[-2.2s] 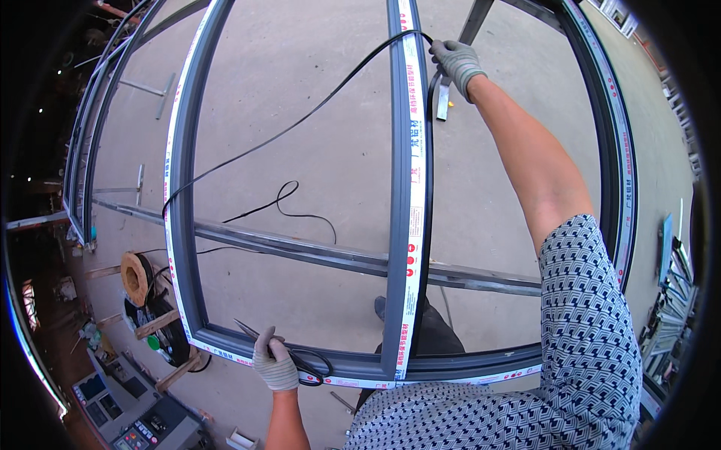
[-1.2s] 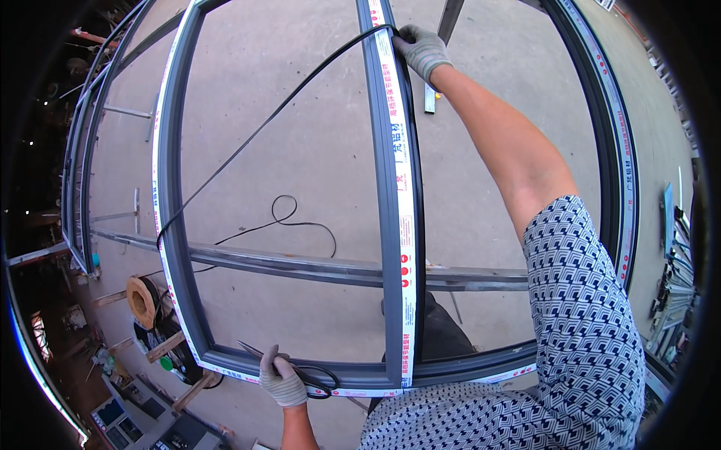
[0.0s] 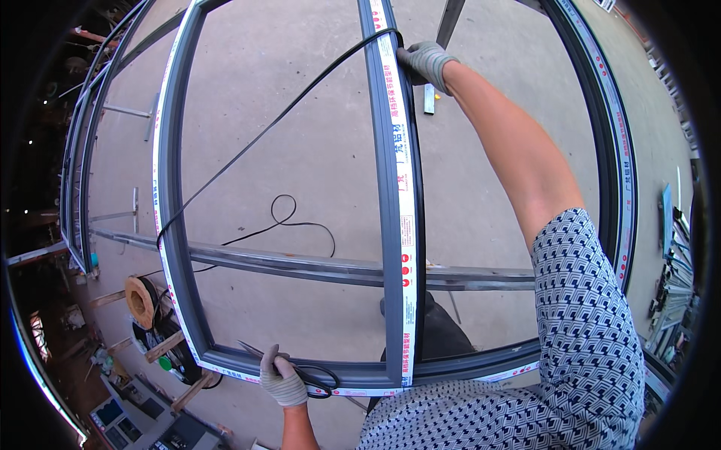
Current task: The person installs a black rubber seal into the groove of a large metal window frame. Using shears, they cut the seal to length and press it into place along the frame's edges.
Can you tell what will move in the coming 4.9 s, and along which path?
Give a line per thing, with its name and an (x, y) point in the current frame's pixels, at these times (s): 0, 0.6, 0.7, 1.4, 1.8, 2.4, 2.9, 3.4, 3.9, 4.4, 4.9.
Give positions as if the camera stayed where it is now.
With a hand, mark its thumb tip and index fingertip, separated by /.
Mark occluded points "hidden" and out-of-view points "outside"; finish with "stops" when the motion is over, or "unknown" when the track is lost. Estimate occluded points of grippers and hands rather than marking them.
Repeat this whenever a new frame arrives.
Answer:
right hand: (395, 47)/(400, 61) (398, 59)/(402, 73) (398, 60)/(402, 73) (400, 75)/(401, 87) (403, 87)/(402, 97) (405, 102)/(404, 111) (403, 114)/(404, 122) (398, 46)/(396, 57) (410, 128)/(407, 134) (412, 147)/(415, 149) (362, 50)/(356, 40)

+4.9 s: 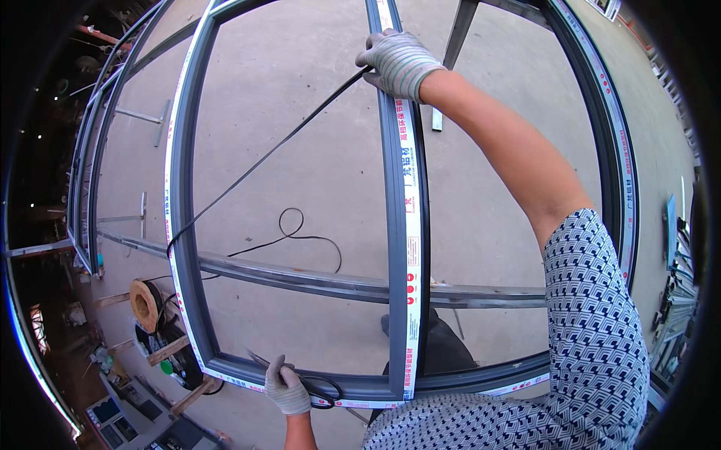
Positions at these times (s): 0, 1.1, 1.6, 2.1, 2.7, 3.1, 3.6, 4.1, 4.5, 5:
long black rubber seal strip: (282, 142) (274, 104) (276, 97) (274, 102) (280, 116) (281, 121) stops
right hand: (374, 71)/(368, 61) (397, 14)/(391, 13) (400, 17)/(404, 18) (396, 21)/(401, 30) (400, 27)/(402, 40) (400, 34)/(404, 49) (398, 45)/(401, 56) (404, 53)/(405, 64) (405, 52)/(404, 64) (405, 66)/(402, 75)

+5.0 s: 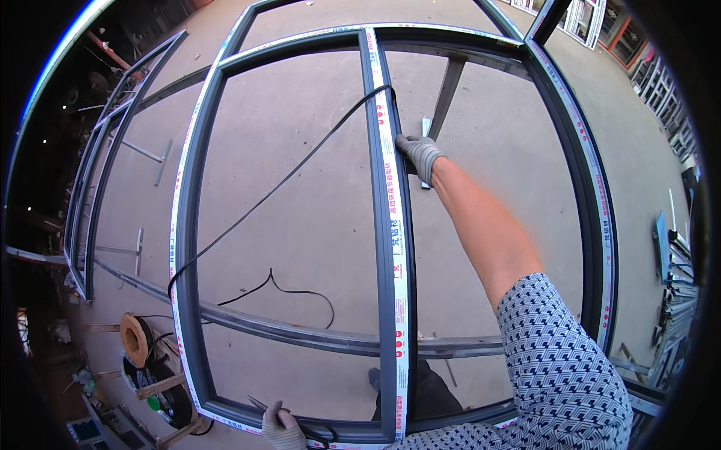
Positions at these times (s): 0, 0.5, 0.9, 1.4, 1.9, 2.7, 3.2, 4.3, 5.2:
black metal shears: (294, 424) (296, 422) (295, 415) (297, 407) (315, 413) (533, 431) (576, 406) (591, 372) (631, 282)
left hand: (282, 411)/(278, 402) (284, 410)/(280, 401) (281, 403)/(280, 395) (284, 398)/(282, 388) (304, 401)/(307, 393) (543, 425)/(547, 417) (575, 418)/(576, 413) (569, 311)/(564, 314) (603, 216)/(597, 220)
right hand: (393, 137)/(390, 145) (400, 189)/(395, 195) (410, 281)/(408, 284) (425, 397)/(425, 389) outside/(405, 446) (528, 442)/(536, 431) (560, 415)/(561, 412) (592, 368)/(586, 374) (628, 281)/(629, 286)

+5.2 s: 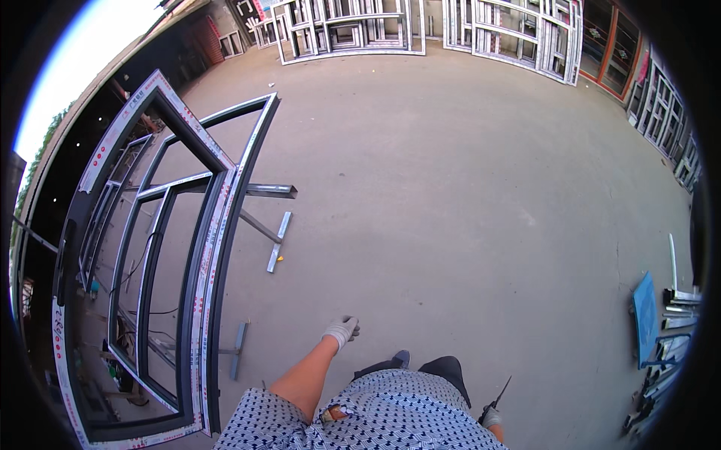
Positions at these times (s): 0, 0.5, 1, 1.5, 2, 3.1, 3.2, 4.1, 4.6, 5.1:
black metal shears: (495, 404) (529, 279) (479, 182) (433, 142) (309, 91) (236, 110) (227, 115) (176, 173) (168, 190) (163, 194)
long black rubber seal strip: (135, 268) (135, 268) (135, 268) (135, 268) (135, 268) (137, 267) (139, 266) (146, 253) stops
left hand: (357, 321)/(357, 323) (374, 300)/(375, 305) (360, 255)/(364, 260) (307, 170)/(311, 173) (265, 145)/(268, 149) (151, 250)/(155, 261) (151, 251)/(155, 261) (157, 237)/(157, 243) (158, 235)/(158, 243) (159, 232)/(163, 239)
right hand: (487, 401)/(485, 408) (523, 280)/(525, 286) (477, 185)/(480, 186) (430, 144)/(433, 147) (309, 93)/(314, 94) (237, 114)/(241, 113) (229, 118)/(232, 118) (180, 174)/(182, 173) (172, 190)/(175, 190) (167, 195)/(170, 195)

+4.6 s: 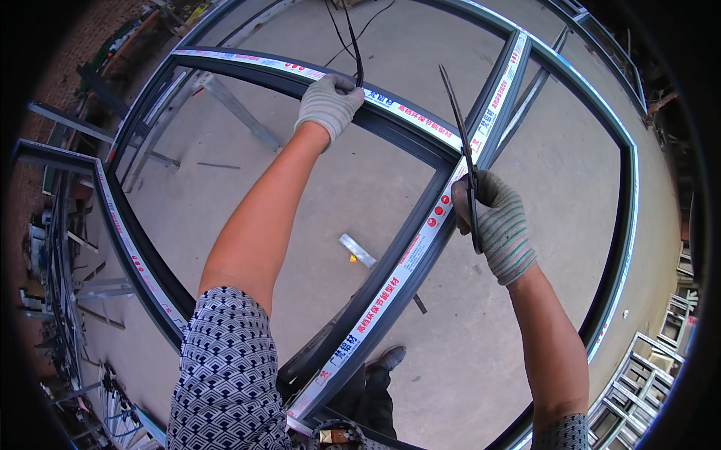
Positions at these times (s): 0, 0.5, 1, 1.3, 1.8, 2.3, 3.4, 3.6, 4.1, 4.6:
black metal shears: (469, 163) (456, 140) (448, 134) (429, 105) (408, 87) (434, 81) (567, 182) (562, 184) (565, 189) (570, 190)
long black rubber seal strip: (355, 47) (350, 56) (352, 53) (373, 66) (357, 80) (399, 68) (493, 125) stops
left hand: (362, 92)/(348, 88) (367, 96)/(355, 106) (367, 108)/(355, 109) (373, 129)/(375, 120) (359, 144)/(362, 137) (362, 145)/(366, 138) (320, 99)/(325, 107) (323, 99)/(325, 106) (328, 100)/(326, 106) (335, 103)/(333, 110)
right hand: (453, 186)/(459, 190) (440, 159)/(446, 167) (434, 153)/(441, 161) (409, 118)/(414, 124) (385, 88)/(387, 99) (415, 80)/(411, 103) (541, 177)/(539, 193) (538, 179)/(534, 196) (541, 183)/(538, 203) (550, 184)/(546, 204)

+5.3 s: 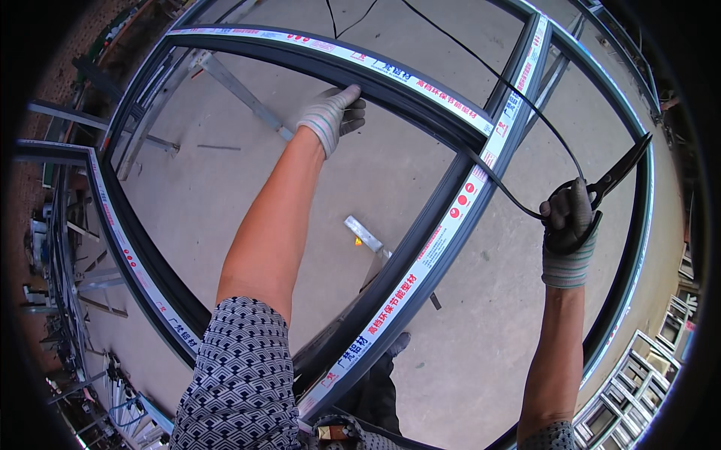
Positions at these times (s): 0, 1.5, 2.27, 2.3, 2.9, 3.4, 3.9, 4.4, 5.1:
black metal shears: (602, 187) (594, 182) (591, 178) (592, 177) (588, 176) (589, 170) stops
left hand: (356, 89)/(354, 93) (401, 110)/(397, 116) (423, 122)/(420, 127) (427, 125)/(423, 130) (443, 132)/(439, 137) (459, 144)/(454, 149) (451, 136)/(443, 141) (306, 68)/(304, 75) (382, 93)/(377, 103)
right hand: (578, 180)/(574, 201) (569, 175)/(566, 196) (570, 169)/(565, 190) (570, 169)/(565, 190) (568, 168)/(561, 187) (567, 166)/(557, 180) (566, 162)/(557, 177) (562, 161)/(556, 180) (564, 158)/(554, 183)

